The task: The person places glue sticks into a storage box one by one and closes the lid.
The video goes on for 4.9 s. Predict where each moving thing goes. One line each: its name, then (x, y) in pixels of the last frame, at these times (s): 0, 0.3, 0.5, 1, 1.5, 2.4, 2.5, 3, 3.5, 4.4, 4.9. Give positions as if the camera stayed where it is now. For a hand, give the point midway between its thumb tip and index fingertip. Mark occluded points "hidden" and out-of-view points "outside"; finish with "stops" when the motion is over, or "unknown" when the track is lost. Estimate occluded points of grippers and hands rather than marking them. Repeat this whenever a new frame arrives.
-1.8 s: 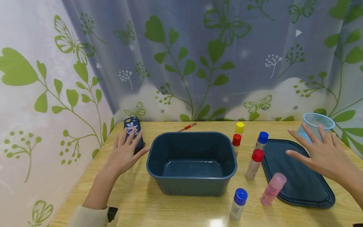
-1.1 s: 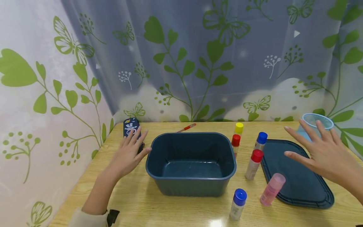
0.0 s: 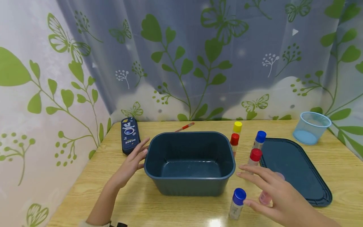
clear glue bottle with blue cap: (237, 204) (237, 204) (237, 204) (237, 204) (233, 195) (210, 158) (205, 155) (183, 148) (170, 154) (165, 166) (165, 169)
right hand: (237, 184) (235, 187) (235, 189) (233, 190) (232, 178) (210, 137) (205, 134) (180, 130) (166, 138) (162, 155) (162, 161)

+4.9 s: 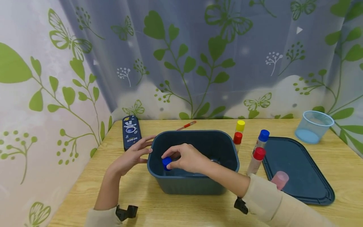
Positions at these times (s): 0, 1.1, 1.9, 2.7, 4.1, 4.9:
pink glue bottle: (278, 182) (278, 182) (278, 182) (278, 182) (275, 186) (271, 164)
right hand: (165, 160) (164, 162) (195, 149) (275, 159) (274, 168) (273, 145)

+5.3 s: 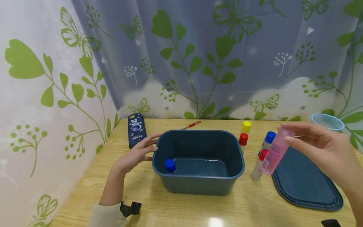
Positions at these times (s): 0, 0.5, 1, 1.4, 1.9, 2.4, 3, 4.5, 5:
pink glue bottle: (277, 151) (256, 138) (226, 136) (205, 144) (194, 154) (189, 160) (188, 165) (190, 167) (189, 168)
right hand: (279, 133) (257, 119) (225, 118) (203, 127) (190, 139) (185, 149) (185, 158) (186, 162) (186, 162)

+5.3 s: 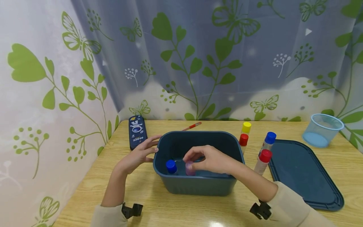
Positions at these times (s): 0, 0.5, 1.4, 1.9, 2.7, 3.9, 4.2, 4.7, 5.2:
frosted glue bottle with red cap: (262, 163) (262, 163) (262, 163) (263, 164) (268, 150) (227, 139) (219, 146) (214, 158) (211, 163)
right hand: (187, 161) (206, 147) (260, 147) (259, 151) (267, 136) (233, 123) (222, 131) (213, 144) (209, 155)

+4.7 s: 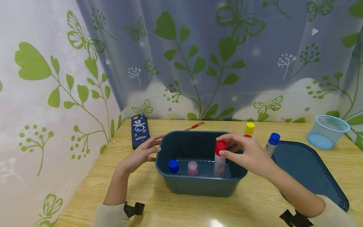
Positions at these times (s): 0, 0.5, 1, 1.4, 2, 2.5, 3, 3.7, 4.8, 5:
frosted glue bottle with red cap: (220, 159) (216, 164) (215, 167) (215, 168) (215, 169) stops
right hand: (216, 145) (212, 155) (212, 160) (212, 163) (212, 165) (212, 165) (212, 165) (213, 167) (245, 135) (242, 136)

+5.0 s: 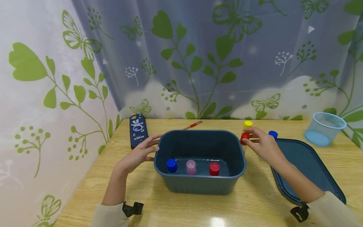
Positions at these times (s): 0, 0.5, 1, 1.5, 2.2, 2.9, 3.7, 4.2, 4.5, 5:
clear glue bottle with red cap and pink label: (244, 143) (245, 142) (251, 134) (251, 122) (213, 128) (184, 138) (175, 151) (174, 155) stops
right hand: (240, 134) (241, 133) (250, 120) (250, 105) (212, 111) (182, 122) (171, 137) (171, 144) (171, 149) (173, 150)

